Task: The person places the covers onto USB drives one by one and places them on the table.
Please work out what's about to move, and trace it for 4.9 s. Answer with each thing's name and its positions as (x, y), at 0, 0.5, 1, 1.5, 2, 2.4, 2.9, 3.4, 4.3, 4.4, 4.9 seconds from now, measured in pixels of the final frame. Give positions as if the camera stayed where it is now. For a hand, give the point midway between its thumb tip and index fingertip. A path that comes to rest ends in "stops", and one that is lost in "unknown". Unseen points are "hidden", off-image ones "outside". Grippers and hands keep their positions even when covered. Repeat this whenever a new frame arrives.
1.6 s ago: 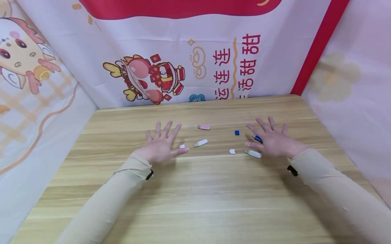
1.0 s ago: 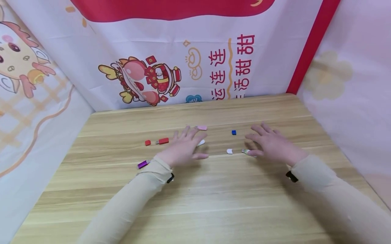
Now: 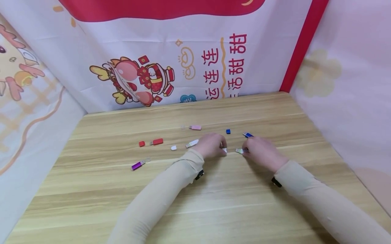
white USB drive: (242, 152) (242, 154) (238, 156) (224, 162) (213, 169) (207, 172) (204, 172) stops
white USB cap: (225, 150) (225, 152) (214, 155) (194, 168) (188, 174) (187, 174) (189, 174) (191, 172) (193, 172) stops
left hand: (223, 151) (223, 154) (214, 156) (194, 170) (187, 176) (187, 176) (188, 175) (191, 174) stops
right hand: (240, 153) (242, 157) (237, 160) (223, 166) (213, 172) (207, 174) (204, 174) stops

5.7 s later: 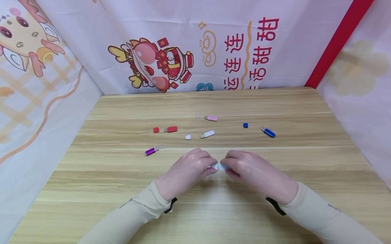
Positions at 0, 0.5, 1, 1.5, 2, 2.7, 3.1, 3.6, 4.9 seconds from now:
white USB drive: (222, 167) (223, 166) (224, 167) (224, 166) (225, 166) (225, 169) (224, 175) (222, 178) (224, 181)
white USB cap: (215, 166) (217, 166) (217, 166) (218, 166) (220, 166) (220, 169) (218, 175) (217, 177) (214, 180)
left hand: (214, 167) (215, 167) (216, 168) (217, 167) (219, 167) (218, 170) (217, 177) (215, 179) (215, 174)
right hand: (221, 169) (222, 168) (223, 168) (223, 168) (224, 168) (223, 171) (222, 177) (218, 179) (225, 175)

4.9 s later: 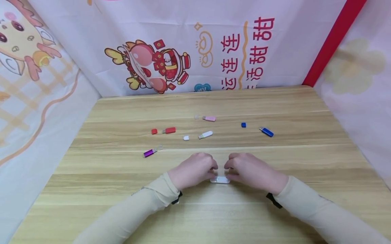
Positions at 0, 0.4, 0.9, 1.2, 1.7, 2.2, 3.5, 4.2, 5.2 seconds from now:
blue USB drive: (267, 131) (267, 131) (267, 131) (267, 131) (267, 131) (268, 131) (268, 131) (264, 131) (226, 154)
blue USB cap: (243, 125) (243, 125) (243, 125) (243, 125) hidden hidden (240, 121) (228, 126) (204, 153)
left hand: (214, 175) (222, 158) (232, 139) (237, 128) (246, 124) (244, 126) (239, 126) (230, 130) (206, 155)
right hand: (224, 175) (235, 161) (255, 145) (265, 138) (269, 131) (264, 133) (265, 135) (257, 135) (222, 156)

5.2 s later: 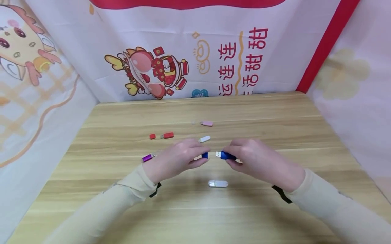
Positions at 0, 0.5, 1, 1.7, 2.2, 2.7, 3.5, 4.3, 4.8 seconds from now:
blue USB drive: (226, 156) (217, 160) (213, 162) (213, 161) stops
blue USB cap: (205, 155) (200, 161) (199, 162) (203, 161) (204, 160) (206, 160) (207, 161) (208, 161) (210, 161)
left hand: (206, 157) (203, 162) (202, 164) (205, 164) (207, 162) (208, 163) (209, 163) stops
right hand: (222, 159) (214, 163) (209, 165) (210, 164) (211, 164) (211, 164) (212, 163) stops

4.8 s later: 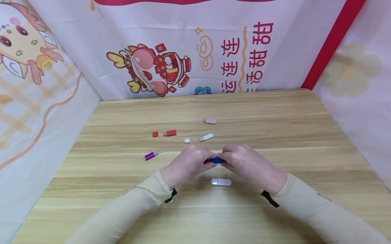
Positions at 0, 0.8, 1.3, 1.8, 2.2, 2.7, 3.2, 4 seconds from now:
left hand: (214, 163) (214, 166) (216, 165) (216, 165) (216, 164) (216, 164) (215, 164) (189, 142)
right hand: (217, 161) (217, 166) (219, 165) (219, 165) (218, 164) (218, 164) (218, 165) (212, 148)

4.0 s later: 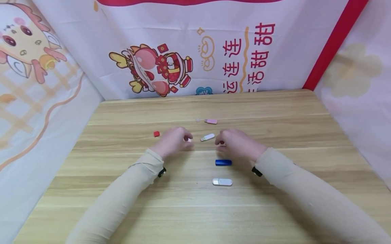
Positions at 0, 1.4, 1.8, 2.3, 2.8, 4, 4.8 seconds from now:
white USB drive: (208, 137) (205, 138) (207, 137) (217, 134) (226, 141) (222, 154) (217, 151)
white USB cap: (189, 140) (189, 140) (189, 138) (192, 135) (195, 145) (201, 156) (203, 153)
left hand: (191, 142) (189, 142) (188, 140) (192, 136) (194, 147) (201, 158) (203, 154)
right hand: (213, 148) (200, 139) (203, 138) (214, 137) (222, 144) (219, 158) (215, 154)

